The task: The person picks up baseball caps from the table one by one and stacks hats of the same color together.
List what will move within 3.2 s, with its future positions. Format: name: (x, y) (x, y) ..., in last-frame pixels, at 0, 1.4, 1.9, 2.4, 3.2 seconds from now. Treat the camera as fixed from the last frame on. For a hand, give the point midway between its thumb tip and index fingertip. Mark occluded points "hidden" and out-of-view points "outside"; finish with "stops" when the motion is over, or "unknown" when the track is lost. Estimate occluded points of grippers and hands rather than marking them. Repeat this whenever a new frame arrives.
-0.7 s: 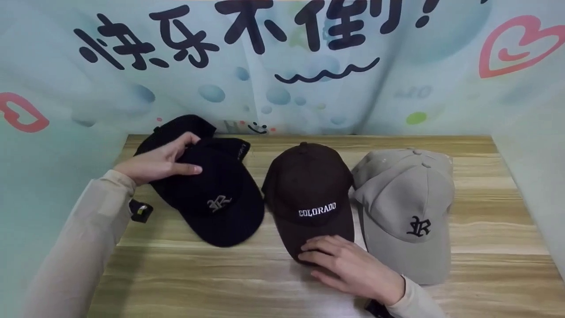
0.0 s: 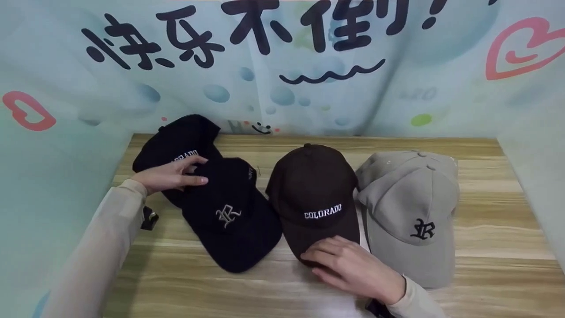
black COLORADO cap: (177, 148) (177, 152) (169, 148) (149, 128) (169, 125)
left hand: (207, 164) (160, 118) (152, 109) (127, 88) (144, 72)
right hand: (306, 258) (331, 229) (348, 227) (357, 225) (358, 227)

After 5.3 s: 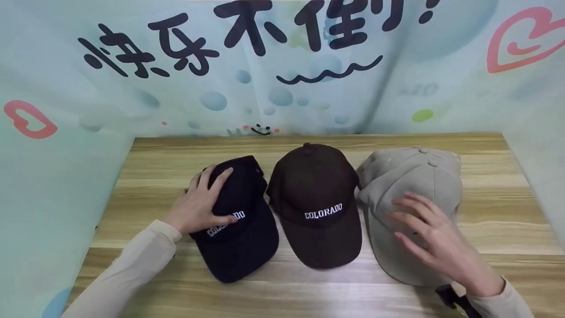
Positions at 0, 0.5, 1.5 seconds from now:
black COLORADO cap: (232, 217) (231, 213) (243, 200)
left hand: (234, 187) (237, 182) (251, 168)
right hand: (389, 219) (415, 199) (414, 202)

